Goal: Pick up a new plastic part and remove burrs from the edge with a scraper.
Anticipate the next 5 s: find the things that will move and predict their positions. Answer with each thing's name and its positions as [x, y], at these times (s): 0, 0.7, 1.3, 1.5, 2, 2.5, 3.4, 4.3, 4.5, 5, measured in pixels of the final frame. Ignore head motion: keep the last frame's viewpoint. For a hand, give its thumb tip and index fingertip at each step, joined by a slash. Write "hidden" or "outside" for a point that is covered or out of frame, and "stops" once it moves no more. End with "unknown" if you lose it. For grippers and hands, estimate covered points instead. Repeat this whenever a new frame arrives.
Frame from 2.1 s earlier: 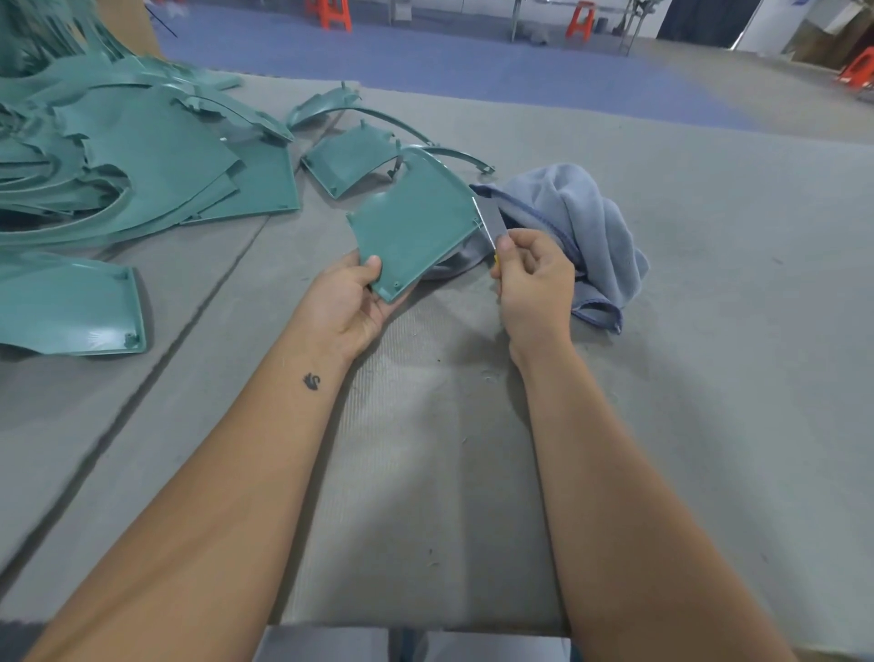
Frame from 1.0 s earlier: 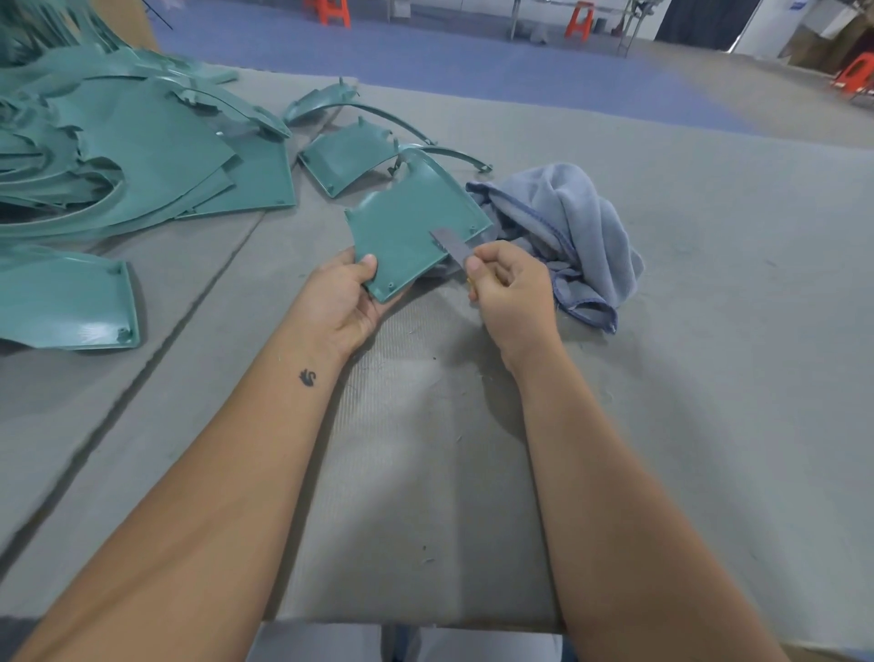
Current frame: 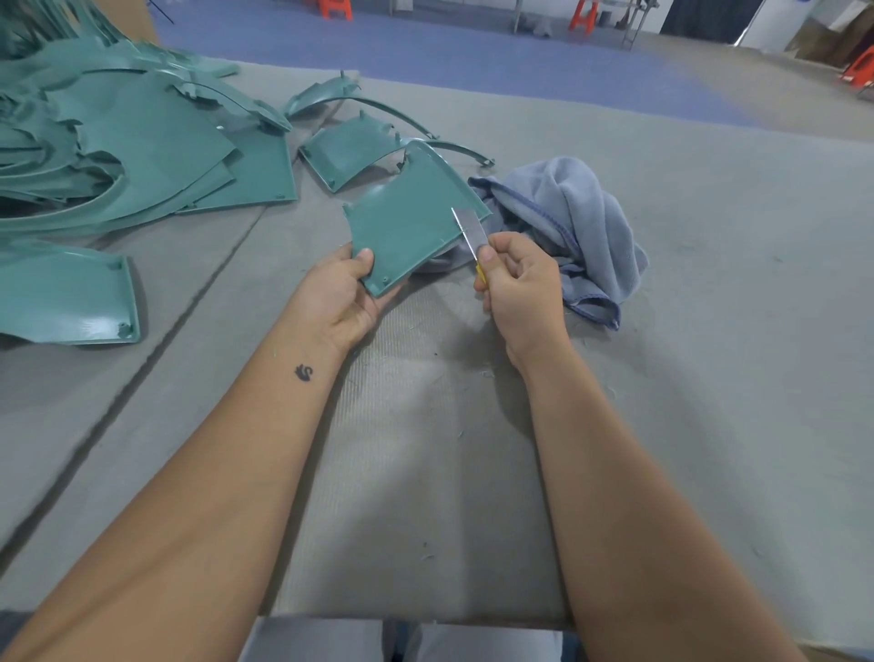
green plastic part with long curved arm: [414, 218] [409, 214] [428, 220] [449, 241] [416, 269] [391, 221] [442, 233] [450, 245] [451, 225] [456, 215]
yellow-handled scraper knife: [475, 243] [428, 275] [541, 236] [519, 216] [454, 260] [497, 218] [560, 217] [513, 215] [463, 250] [530, 222]
left hand: [373, 254]/[390, 234] [370, 251]/[387, 230] [381, 262]/[394, 230] [391, 266]/[387, 210] [338, 197]/[424, 260] [375, 249]/[331, 199] [384, 257]/[368, 285] [406, 254]/[393, 300] [400, 248]/[395, 291] [428, 281]/[430, 240]
right hand: [483, 251]/[474, 255] [444, 275]/[436, 284] [541, 232]/[528, 236] [516, 214]/[502, 216] [456, 251]/[451, 263] [493, 215]/[490, 214] [556, 214]/[546, 209] [514, 223]/[503, 236] [464, 255]/[457, 268] [528, 203]/[495, 223]

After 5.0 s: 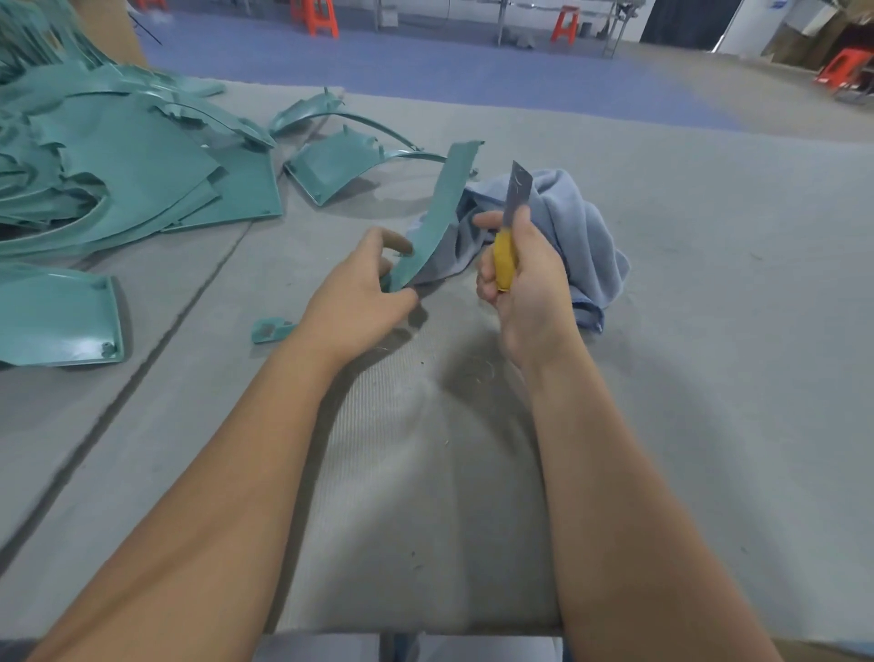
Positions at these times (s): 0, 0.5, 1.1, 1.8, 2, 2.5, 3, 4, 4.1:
green plastic part with long curved arm: [437, 225] [416, 268] [411, 229] [411, 240] [416, 238] [436, 238] [429, 253] [434, 209] [434, 234]
yellow-handled scraper knife: [509, 229] [453, 222] [409, 263] [422, 259] [443, 242] [496, 230] [454, 234] [423, 244] [473, 206]
left hand: [412, 290]/[413, 250] [402, 291]/[419, 251] [379, 276]/[348, 308] [392, 274]/[341, 314] [390, 273]/[331, 314] [384, 287]/[317, 316] [381, 298]/[350, 319] [387, 263]/[390, 277] [388, 267]/[395, 281]
right hand: [507, 211]/[475, 232] [432, 232]/[444, 264] [420, 258]/[420, 287] [432, 253]/[433, 281] [455, 240]/[453, 268] [503, 229]/[494, 253] [428, 243]/[444, 260] [434, 228]/[444, 264] [482, 210]/[486, 248]

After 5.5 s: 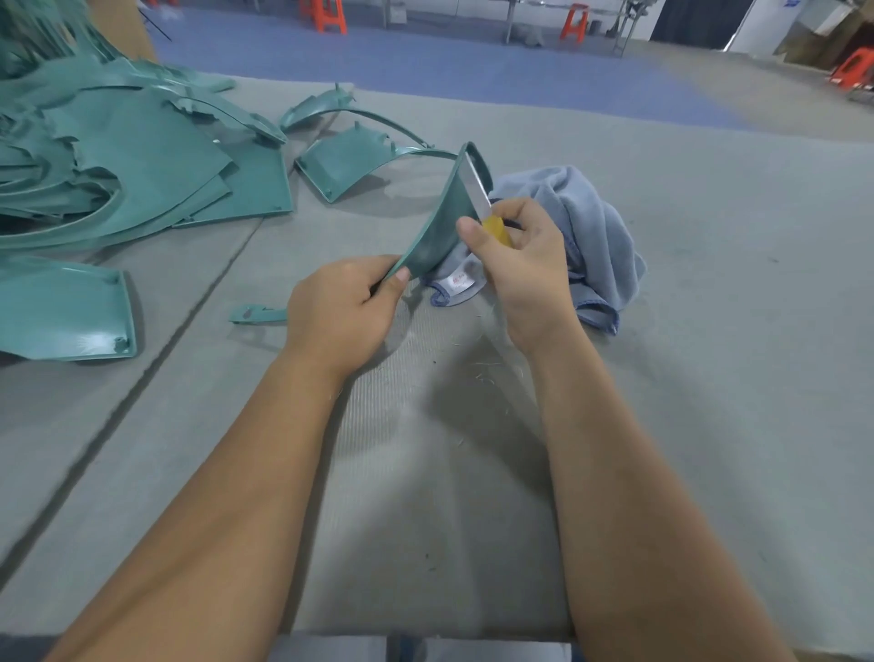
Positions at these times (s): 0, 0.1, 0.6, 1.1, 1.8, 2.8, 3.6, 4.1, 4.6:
green plastic part with long curved arm: [442, 227] [443, 226] [445, 224] [445, 228] [444, 227] [453, 210] [448, 223] [443, 237] [445, 234]
yellow-handled scraper knife: [485, 209] [470, 194] [501, 160] [477, 167] [454, 212] [433, 231] [495, 216] [465, 187] [486, 183]
left hand: [397, 265]/[395, 288] [397, 263]/[393, 290] [398, 265]/[394, 292] [402, 269]/[389, 306] [401, 266]/[392, 297] [400, 261]/[392, 292] [398, 268]/[396, 287] [408, 264]/[401, 299] [405, 266]/[394, 302]
right hand: [460, 218]/[480, 221] [468, 209]/[476, 219] [503, 183]/[474, 184] [490, 187]/[474, 205] [473, 226]/[462, 240] [450, 250]/[442, 267] [496, 220]/[486, 240] [468, 201]/[465, 223] [494, 201]/[490, 222]

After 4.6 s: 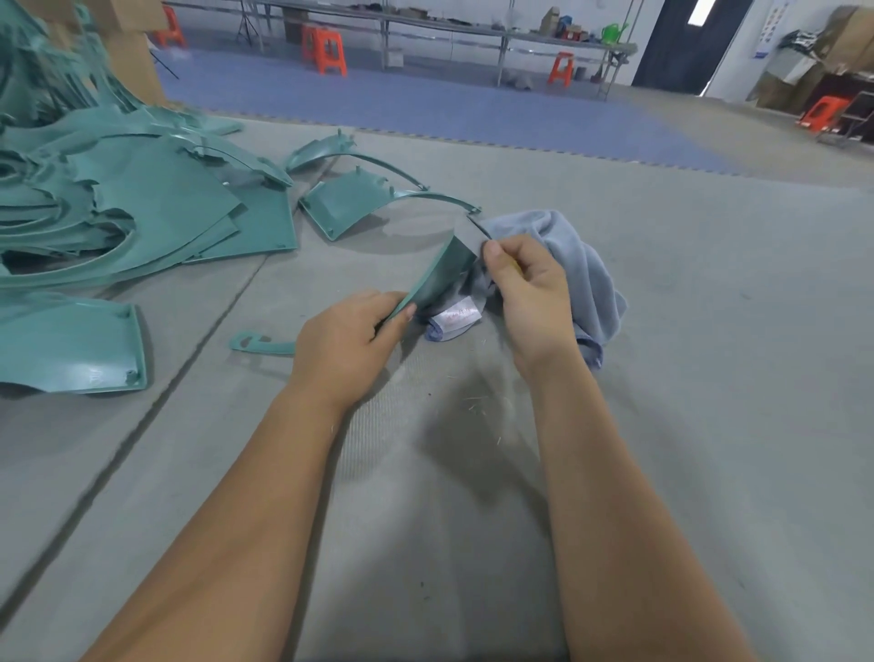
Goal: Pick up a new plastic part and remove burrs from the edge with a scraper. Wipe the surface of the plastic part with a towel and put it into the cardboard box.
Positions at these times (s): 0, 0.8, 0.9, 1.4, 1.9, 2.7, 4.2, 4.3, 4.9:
green plastic part with long curved arm: [440, 276] [442, 268] [435, 251] [404, 234] [407, 222] [440, 193] [455, 292] [469, 281] [436, 254]
yellow-handled scraper knife: [477, 239] [479, 368] stops
blue-grey towel: [576, 273] [528, 263] [525, 263] [524, 265] [501, 266] [518, 292] [557, 293] [561, 290] [554, 305]
left hand: [403, 304]/[392, 338] [407, 301]/[411, 305] [403, 291]/[408, 310] [387, 299]/[345, 246] [378, 294]/[355, 248] [405, 279]/[409, 283] [409, 306]/[397, 314] [414, 294]/[413, 284] [399, 266]/[416, 256]
right hand: [484, 247]/[481, 266] [528, 290]/[560, 243] [541, 292]/[565, 258] [540, 280]/[570, 241] [495, 236]/[477, 225] [423, 281]/[435, 303] [516, 257]/[502, 289] [540, 258]/[513, 283] [518, 247]/[482, 266]

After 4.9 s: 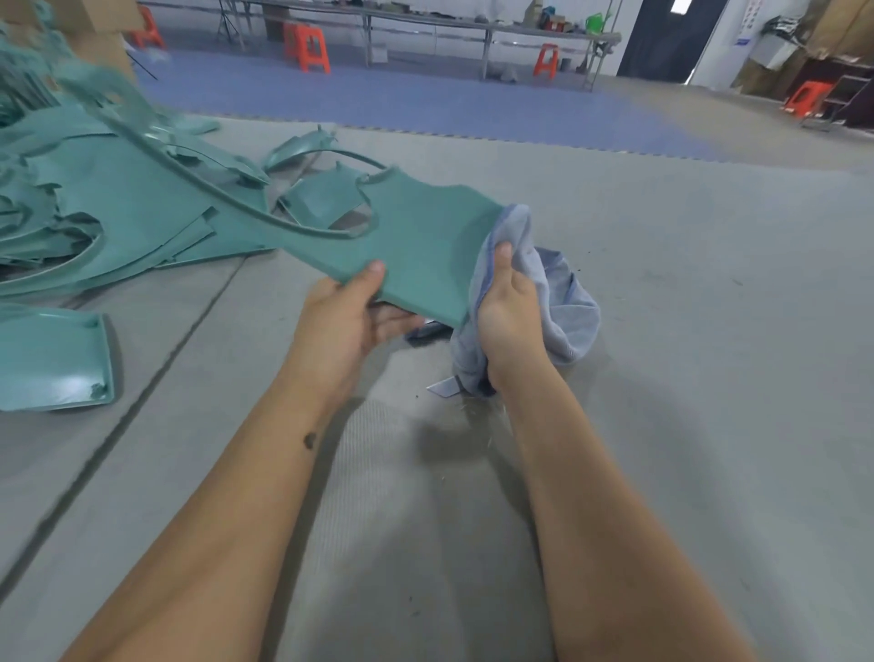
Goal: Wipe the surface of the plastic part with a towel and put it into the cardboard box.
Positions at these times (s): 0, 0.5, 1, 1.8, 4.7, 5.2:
green plastic part with long curved arm: [417, 248] [361, 314] [332, 335] [384, 308] hidden hidden
blue-grey towel: [539, 298] [488, 283] [455, 282] [504, 284] stops
left hand: [377, 263]/[394, 252] [338, 259]/[366, 252] [308, 260]/[368, 257] [371, 298]/[389, 282] unknown
right hand: [502, 239]/[465, 259] [397, 294]/[389, 277] [337, 311]/[335, 273] [508, 231]/[470, 275] [401, 289]/[382, 284] [430, 288]/[426, 263]

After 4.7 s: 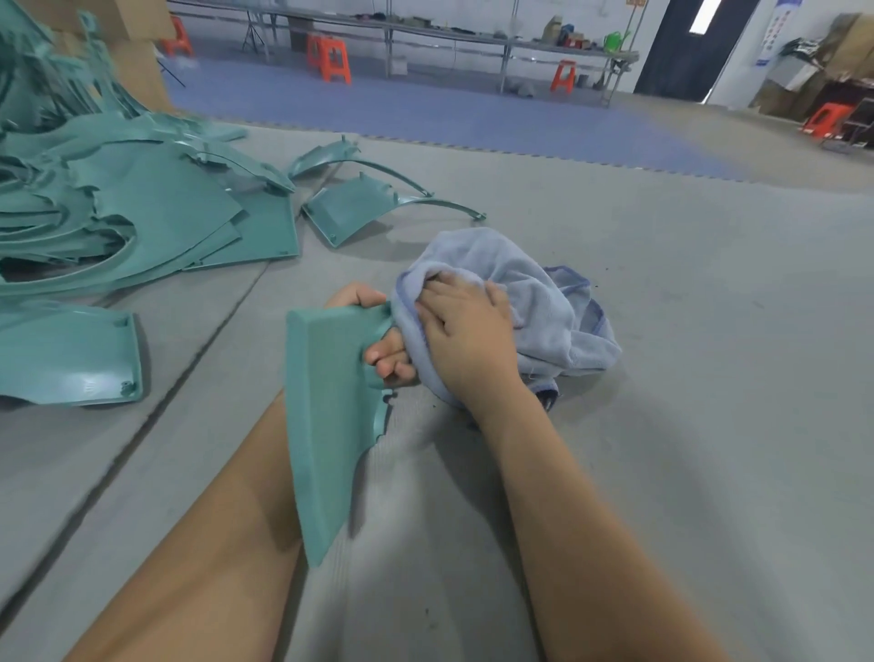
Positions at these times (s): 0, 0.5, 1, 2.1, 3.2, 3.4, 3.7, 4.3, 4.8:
green plastic part with long curved arm: hidden hidden [351, 377] [336, 327] [354, 311] [357, 314] [371, 325] [366, 327] [451, 365]
blue-grey towel: [516, 303] [522, 301] [517, 291] [483, 294] [477, 286] [499, 299] [523, 305] [525, 301] [465, 268]
right hand: [423, 300]/[404, 293] [450, 299]/[446, 275] [582, 270]/[567, 285] [508, 280]/[492, 296] [478, 275]/[486, 280] [384, 309]/[392, 319] [439, 296]/[442, 274] [469, 279]/[468, 281] [535, 278]/[503, 296]

